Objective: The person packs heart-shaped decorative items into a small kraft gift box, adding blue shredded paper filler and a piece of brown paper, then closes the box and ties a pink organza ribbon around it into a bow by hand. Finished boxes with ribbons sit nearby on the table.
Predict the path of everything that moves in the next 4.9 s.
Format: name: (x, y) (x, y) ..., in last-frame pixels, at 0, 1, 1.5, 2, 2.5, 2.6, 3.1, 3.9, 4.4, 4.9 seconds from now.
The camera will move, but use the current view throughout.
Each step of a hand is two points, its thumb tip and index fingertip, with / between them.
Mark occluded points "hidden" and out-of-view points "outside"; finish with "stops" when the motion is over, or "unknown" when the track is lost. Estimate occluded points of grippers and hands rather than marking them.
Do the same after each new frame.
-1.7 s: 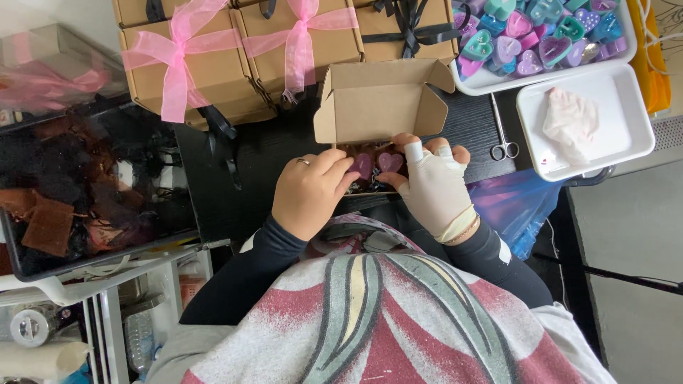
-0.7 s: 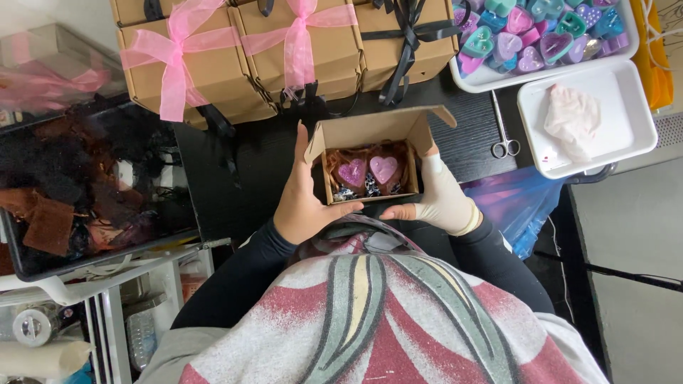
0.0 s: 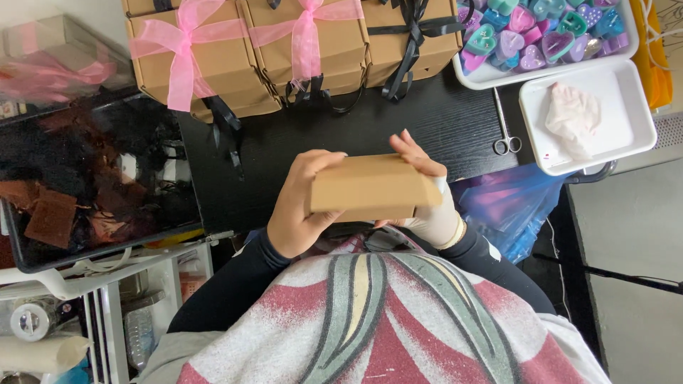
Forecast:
small kraft gift box: (368, 188) (362, 191) (361, 200) (352, 188) (373, 151) (379, 149) (392, 147) stops
pink organza ribbon: hidden hidden hidden hidden hidden hidden hidden (472, 196) (495, 204) (498, 210)
left hand: (350, 210)/(339, 159) (349, 219)/(296, 138) (346, 227)/(333, 205) (342, 223)/(316, 142) (365, 189)/(346, 125) (372, 186)/(348, 122) (457, 258)/(460, 253) (443, 211)/(442, 191) (439, 215)/(445, 200) (441, 225)/(460, 188)
right hand: (371, 229)/(409, 142) (374, 216)/(426, 117) (383, 225)/(399, 196) (386, 203)/(376, 206) (501, 208)/(547, 212) (501, 213)/(558, 219) (471, 198)/(460, 196) (472, 211)/(469, 208) (490, 220)/(485, 227) (465, 244)/(466, 239)

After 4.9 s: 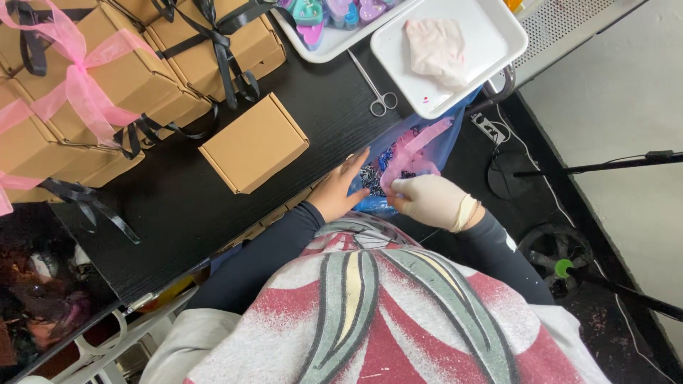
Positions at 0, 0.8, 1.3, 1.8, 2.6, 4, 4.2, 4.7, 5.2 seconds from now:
small kraft gift box: (254, 143) (254, 143) (254, 143) (254, 143) (237, 153) (267, 175) (263, 177) (210, 159) (260, 190)
pink organza ribbon: (409, 155) (325, 216) (392, 168) (245, 220) (245, 216) hidden hidden (234, 181) (295, 155)
left hand: (367, 190)/(368, 148) (262, 238)/(261, 255) (291, 232)/(280, 173) (114, 285)/(115, 271) (245, 215)/(258, 187) (252, 184)/(201, 158) (250, 193)/(183, 158) (252, 182)/(197, 102) (286, 185)/(231, 117)
right hand: (389, 201)/(392, 196) (388, 190)/(397, 194) (296, 219)/(304, 218) (351, 169)/(359, 169) (267, 199)/(262, 113) (280, 148)/(263, 126) (276, 150)/(263, 129) (255, 214)/(228, 173) (322, 112)/(308, 127)

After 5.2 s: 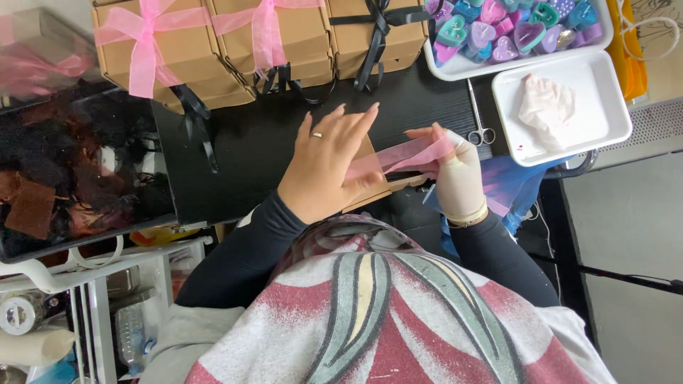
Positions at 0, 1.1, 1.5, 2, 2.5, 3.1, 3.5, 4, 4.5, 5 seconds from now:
small kraft gift box: (361, 176) (333, 186) (335, 185) (346, 177) (355, 158) (364, 167) (370, 173) (382, 169) (387, 173) (389, 188)
pink organza ribbon: (400, 158) (409, 164) (412, 165) (404, 166) (378, 158) (365, 185) (363, 176) (384, 175) (387, 179) (389, 193)
left hand: (386, 180)/(371, 105) (324, 235)/(365, 163) (322, 234)/(366, 163) (345, 222)/(371, 147) (379, 186)/(382, 143) (367, 162)/(368, 125) (355, 167)/(349, 120) (361, 170)/(366, 138) (361, 172)/(366, 138) (353, 185)/(359, 144)
right hand: (439, 131)/(411, 137) (457, 133)/(447, 133) (460, 152)/(479, 154) (487, 177)/(471, 151) (309, 220)/(293, 208) (375, 130)/(375, 97) (368, 153)/(371, 130) (403, 175)/(410, 168) (412, 182)/(429, 193) (418, 192)/(410, 196)

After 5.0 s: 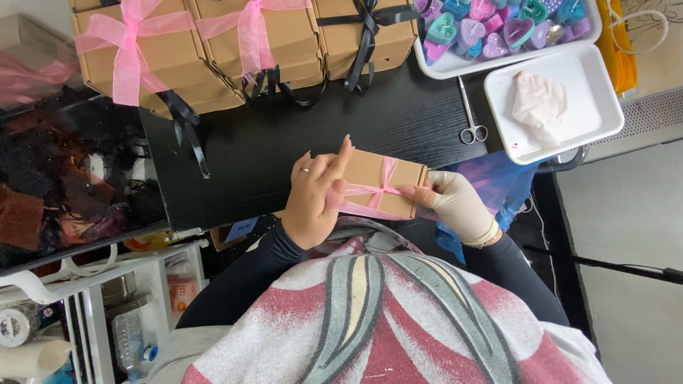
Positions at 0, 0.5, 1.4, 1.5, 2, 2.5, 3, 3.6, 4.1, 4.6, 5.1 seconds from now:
small kraft gift box: (380, 186) (401, 187) (423, 168) (423, 173) (402, 188) (356, 198) (332, 215) (331, 216) (343, 183) (347, 166) (349, 168)
pink organza ribbon: (380, 190) (400, 193) (424, 174) (428, 179) (411, 190) (365, 202) (338, 220) (339, 222) (345, 188) (348, 167) (352, 165)
left hand: (343, 183)/(348, 142) (310, 207)/(323, 206) (325, 220)/(354, 191) (344, 218)/(352, 204) (339, 216)/(347, 218) (310, 191)/(332, 193) (261, 206)/(334, 190) (267, 197)/(322, 201) (302, 161)/(320, 156) (337, 166)/(309, 113) (344, 172)/(331, 141)
right hand: (409, 188)/(402, 192) (437, 184)/(433, 188) (462, 158)/(460, 164) (462, 162)/(457, 164) (442, 169)/(432, 172) (402, 191)/(391, 194) (392, 216)/(399, 219) (388, 226)/(383, 227) (385, 190)/(386, 195) (378, 176)/(383, 188) (381, 159)/(389, 178)

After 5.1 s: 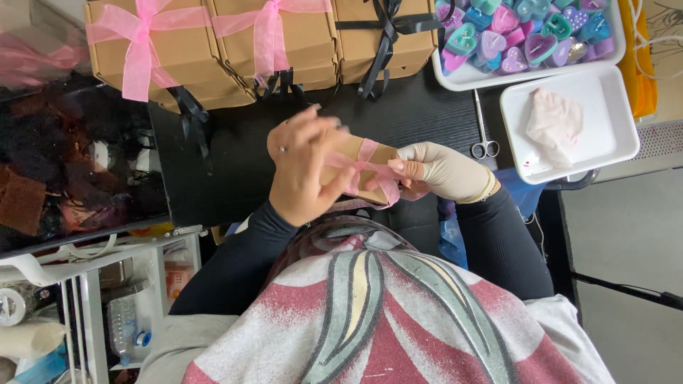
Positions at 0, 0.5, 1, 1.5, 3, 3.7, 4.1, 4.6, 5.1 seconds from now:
small kraft gift box: (361, 170) (370, 168) (388, 175) (384, 175) (383, 168) (357, 154) (366, 173) (362, 179) (361, 168)
pink organza ribbon: (365, 167) (363, 175) (355, 162) (366, 168) (379, 166) (364, 173) (356, 175) (358, 178) (353, 171)
left hand: (356, 173)/(346, 142) (342, 190)/(351, 172) (268, 137)/(259, 124) (356, 191)/(352, 181) (382, 178)/(376, 145) (344, 152)/(352, 134) (356, 157)/(376, 150) (368, 203)/(360, 141) (327, 195)/(312, 196)
right hand: (394, 163)/(401, 183) (413, 167)/(415, 176) (431, 173)/(431, 185) (423, 174)/(416, 188) (381, 194)/(399, 172) (414, 255)/(417, 244) (445, 174)/(457, 144) (376, 176)/(391, 155) (382, 171)/(388, 159)

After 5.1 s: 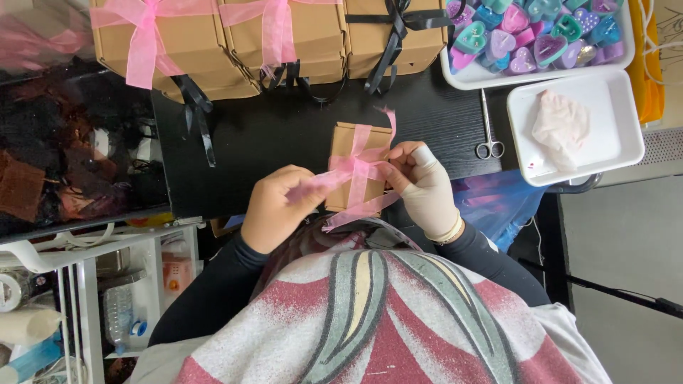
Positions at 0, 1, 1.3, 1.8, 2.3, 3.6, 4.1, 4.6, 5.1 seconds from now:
pink organza ribbon: (355, 169) (353, 166) (356, 164) (357, 165) (363, 168) (367, 161) (370, 169) (380, 169) (378, 167)
left hand: (328, 192)/(313, 192) (319, 198)/(296, 142) (273, 197)/(281, 189) (298, 177)/(286, 154) (331, 173)/(309, 182) (367, 174)/(372, 162) (370, 179)/(375, 166) (376, 181)/(375, 163) (374, 179)/(368, 158)
right hand: (384, 169)/(390, 157) (394, 159)/(396, 150) (400, 156)/(401, 149) (392, 166)/(394, 147) (400, 164)/(394, 153) (392, 176)/(375, 168) (398, 164)/(381, 153) (432, 150)/(416, 130) (418, 176)/(407, 156)

